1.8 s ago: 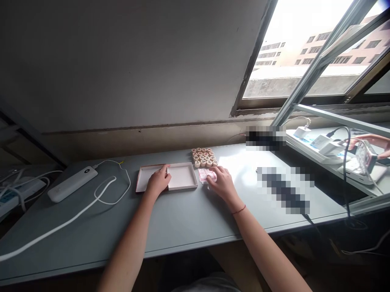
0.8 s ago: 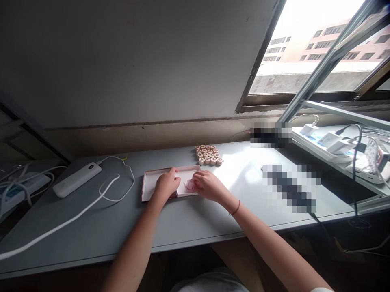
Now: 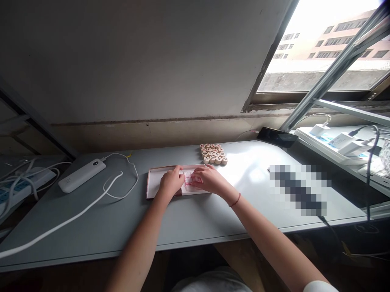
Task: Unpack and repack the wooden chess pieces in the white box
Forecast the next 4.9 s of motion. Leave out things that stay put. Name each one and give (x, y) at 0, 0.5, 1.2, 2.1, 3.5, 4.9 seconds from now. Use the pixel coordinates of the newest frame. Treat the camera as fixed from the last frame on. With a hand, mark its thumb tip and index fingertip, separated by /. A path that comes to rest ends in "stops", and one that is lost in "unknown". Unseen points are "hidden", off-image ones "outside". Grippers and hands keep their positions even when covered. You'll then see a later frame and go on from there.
round wooden chess piece: hidden hidden (202, 147) (189, 165) (183, 169) hidden
left hand: (179, 175)/(182, 171) (181, 174)/(185, 175) (182, 171)/(185, 171) (190, 169)/(193, 162) (183, 170)/(187, 165) (181, 172)/(186, 170)
right hand: (193, 182)/(192, 181) (208, 154)/(205, 155) (202, 148)/(201, 147) (188, 167)/(188, 160) (190, 168)/(184, 166) (214, 139)/(211, 139)

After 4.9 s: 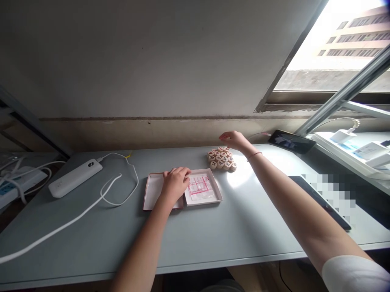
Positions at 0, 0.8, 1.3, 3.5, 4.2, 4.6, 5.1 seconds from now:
round wooden chess piece: hidden hidden (213, 150) (192, 177) stops
round wooden chess piece: hidden hidden hidden (218, 147) (212, 168) (201, 176) (200, 176)
left hand: (185, 178)/(191, 176) (185, 178)/(191, 175) (185, 178)/(191, 175) (198, 177)/(196, 167) (199, 179)/(201, 178) (196, 178)/(196, 171) (193, 179)/(195, 175)
right hand: (223, 142)/(218, 141) (207, 155)/(209, 155) (212, 151)/(214, 151) (213, 145)/(212, 143) (210, 171)/(209, 166) (202, 179)/(202, 180) (215, 158)/(213, 157)

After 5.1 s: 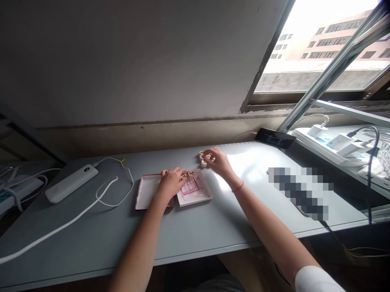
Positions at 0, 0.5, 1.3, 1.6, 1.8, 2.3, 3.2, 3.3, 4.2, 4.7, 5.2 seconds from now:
round wooden chess piece: hidden (214, 151) (199, 172) stops
round wooden chess piece: hidden hidden hidden hidden hidden (200, 153) (179, 171) (179, 174) (179, 180) (179, 183) hidden
left hand: (185, 177)/(187, 174) (186, 181)/(187, 175) (196, 179)/(199, 174) (197, 179)/(199, 171) (190, 179)/(193, 168) (179, 175)/(182, 169) (178, 174)/(182, 168) (179, 178)/(182, 173) (170, 178)/(178, 173) (186, 184)/(186, 173) (187, 185)/(187, 172)
right hand: (204, 156)/(203, 156) (216, 150)/(217, 149) (202, 177)/(199, 177) (201, 177)/(199, 177) (199, 176)/(197, 175) (200, 155)/(198, 154) (196, 156)/(197, 156) (201, 157)/(202, 156) (187, 188)/(182, 186) (203, 161)/(201, 161) (205, 156)/(205, 154)

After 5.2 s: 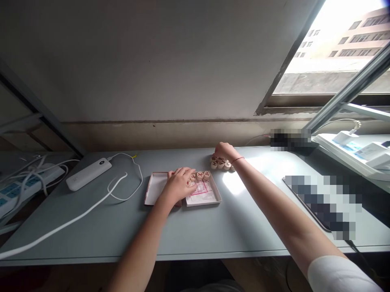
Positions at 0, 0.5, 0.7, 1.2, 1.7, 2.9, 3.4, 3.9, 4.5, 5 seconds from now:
round wooden chess piece: (216, 155) (196, 167) (195, 173) (194, 180) (193, 180) (195, 181) hidden hidden hidden hidden
round wooden chess piece: hidden hidden hidden hidden hidden (223, 156) (221, 150) (201, 175) (202, 179) (201, 181)
left hand: (196, 185)/(196, 172) (199, 174)/(200, 163) (198, 175)/(201, 169) (196, 186)/(197, 187) (193, 184)/(192, 182) (198, 185)/(200, 170) (203, 180)/(201, 164) (203, 178)/(205, 177) (202, 185)/(200, 181) (200, 184)/(198, 175)
right hand: (216, 157)/(216, 155) (196, 170)/(195, 164) (199, 172)/(199, 166) (207, 169)/(206, 167) (196, 184)/(195, 183) (222, 155)/(222, 155) (216, 150)/(216, 146) (212, 170)/(209, 168) (207, 183)/(208, 186) (207, 175)/(206, 174)

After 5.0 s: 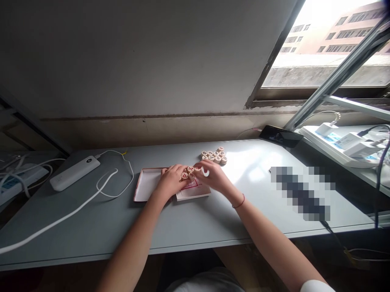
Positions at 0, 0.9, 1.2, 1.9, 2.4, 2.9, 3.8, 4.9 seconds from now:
round wooden chess piece: (221, 150) (210, 152) (203, 167) (202, 172) (200, 174) stops
round wooden chess piece: hidden hidden hidden hidden hidden (202, 154) (179, 182) (181, 185)
left hand: (190, 178)/(189, 169) (195, 169)/(198, 160) (203, 172)/(207, 165) (199, 179)/(199, 176) (183, 178)/(180, 167) (182, 175)/(179, 167) (182, 186)/(182, 185) (178, 169)/(181, 170)
right hand: (197, 169)/(196, 169) (209, 152)/(209, 154) (203, 167)/(202, 166) (205, 173)/(205, 166) (202, 172)/(202, 171) (204, 156)/(201, 155) (200, 169)/(199, 165) (183, 190)/(184, 187)

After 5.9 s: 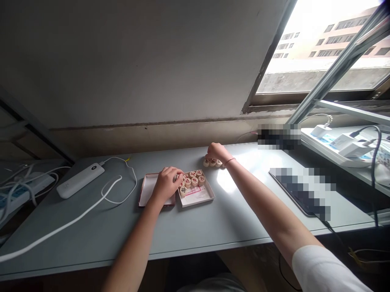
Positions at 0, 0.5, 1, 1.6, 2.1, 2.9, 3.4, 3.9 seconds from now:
round wooden chess piece: (209, 156) (189, 172) (193, 188) (191, 189) (190, 189) (190, 189) (190, 189) hidden
round wooden chess piece: hidden hidden hidden (217, 157) (217, 157) (216, 158) (215, 158) (197, 168)
left hand: (180, 174)/(183, 175) (191, 178)/(192, 172) (192, 194)/(193, 194) (189, 196)/(189, 172) (186, 194)/(189, 170) (186, 182)/(188, 169) (186, 180)/(190, 173) (198, 173)/(201, 167)
right hand: (209, 157)/(208, 155) (190, 170)/(191, 168) (200, 189)/(198, 186) (192, 193)/(195, 193) (223, 151)/(221, 151) unknown

